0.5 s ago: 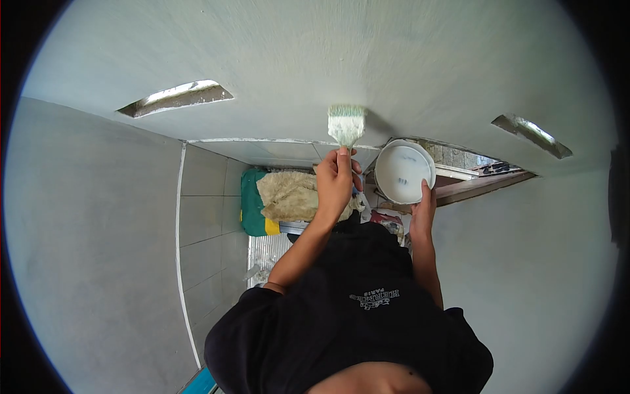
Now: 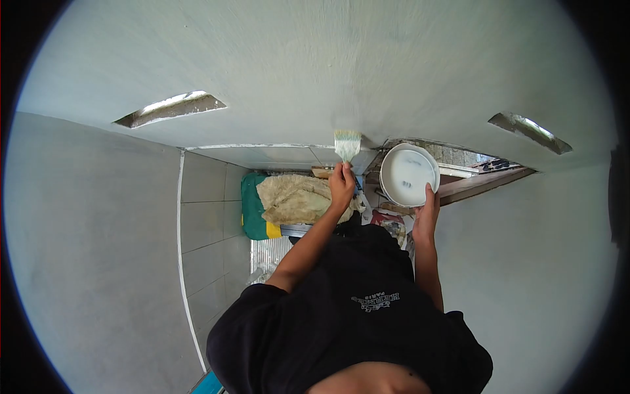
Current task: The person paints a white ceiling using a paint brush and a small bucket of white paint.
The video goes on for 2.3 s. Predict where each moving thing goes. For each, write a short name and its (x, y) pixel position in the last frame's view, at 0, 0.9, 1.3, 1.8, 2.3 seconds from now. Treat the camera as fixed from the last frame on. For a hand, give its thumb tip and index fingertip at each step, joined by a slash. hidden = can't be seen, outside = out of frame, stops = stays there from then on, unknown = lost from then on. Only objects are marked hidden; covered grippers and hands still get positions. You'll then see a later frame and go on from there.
paint-covered flat brush: (346, 147) (346, 113) (354, 153) (352, 148) (335, 112)
left hand: (346, 163)/(351, 168) (347, 145)/(361, 150) (353, 167)/(356, 173) (352, 158)/(361, 168) (335, 139)/(346, 146)

